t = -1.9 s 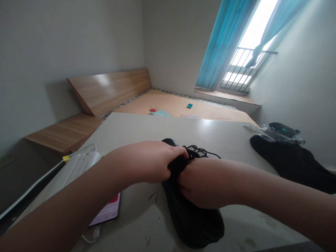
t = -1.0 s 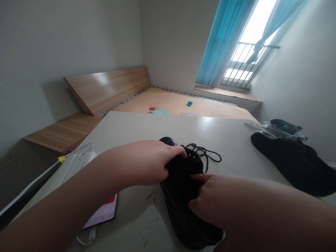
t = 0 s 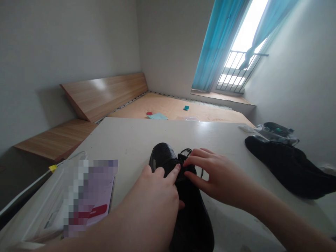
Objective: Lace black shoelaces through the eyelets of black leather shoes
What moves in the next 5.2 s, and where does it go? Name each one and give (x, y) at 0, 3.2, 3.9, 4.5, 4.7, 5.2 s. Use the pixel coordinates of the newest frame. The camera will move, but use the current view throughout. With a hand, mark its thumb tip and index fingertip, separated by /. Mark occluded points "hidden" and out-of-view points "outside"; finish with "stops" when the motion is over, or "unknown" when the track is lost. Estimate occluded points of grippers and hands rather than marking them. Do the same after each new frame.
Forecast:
black leather shoe: (185, 202) (181, 190) (171, 190) stops
black shoelace: (187, 155) (198, 155) (167, 105) (165, 148) (177, 147) (185, 155)
left hand: (179, 202)/(178, 197) (175, 159)/(182, 149) (118, 75)/(139, 80) unknown
right hand: (190, 172)/(185, 171) (197, 141)/(182, 161) (211, 107)/(207, 107) (209, 119)/(205, 121) (196, 131)/(195, 139) (178, 145)/(179, 150)

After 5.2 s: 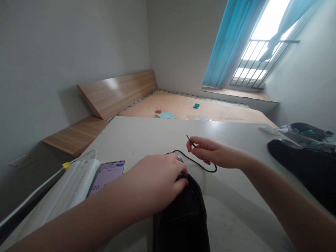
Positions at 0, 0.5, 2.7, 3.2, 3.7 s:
black shoelace: (197, 163) (185, 157) (176, 116) (156, 144) (189, 162)
left hand: (186, 177)/(185, 184) (182, 183)/(186, 182) unknown
right hand: (188, 150)/(190, 156) (193, 175)/(197, 178) (174, 154)/(175, 165) (191, 142)/(194, 161) (190, 145)/(185, 162)

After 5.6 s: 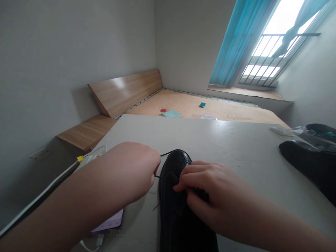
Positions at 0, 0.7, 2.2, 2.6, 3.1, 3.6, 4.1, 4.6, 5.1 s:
black leather shoe: (185, 205) (185, 205) (190, 208) stops
black shoelace: hidden (168, 153) (172, 152) (184, 129) (236, 150) (209, 176) (207, 169) (208, 174) (209, 173)
right hand: (189, 194)/(177, 199) (187, 187)/(172, 191) (190, 149)/(187, 155) (188, 157)/(190, 162) (291, 100)/(325, 125) (190, 154)/(190, 159) (194, 142)/(207, 157) (195, 145)/(197, 146) (200, 135)/(198, 144)

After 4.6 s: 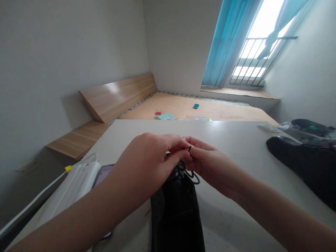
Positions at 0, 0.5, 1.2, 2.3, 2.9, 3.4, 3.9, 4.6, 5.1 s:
black shoelace: (192, 175) (191, 174) (196, 159) (206, 213) hidden (207, 134) (208, 129) (200, 134) (182, 173)
left hand: (186, 151)/(190, 156) (186, 148)/(190, 153) (197, 137)/(194, 149) unknown
right hand: (179, 148)/(182, 149) (182, 138)/(183, 146) (197, 139)/(214, 175) (221, 152)/(242, 205) unknown

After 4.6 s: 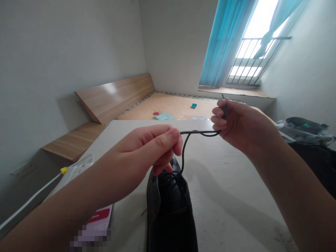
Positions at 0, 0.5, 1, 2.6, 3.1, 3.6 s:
black shoelace: (192, 133) (174, 171) (168, 173) (167, 175) stops
left hand: (179, 126)/(172, 158) (106, 77)/(106, 106) (153, 163)/(140, 179) unknown
right hand: (220, 101)/(222, 105) (221, 114)/(230, 126) (196, 183)/(199, 196) (195, 187)/(200, 201) (187, 186)/(196, 197) (188, 183)/(182, 183)

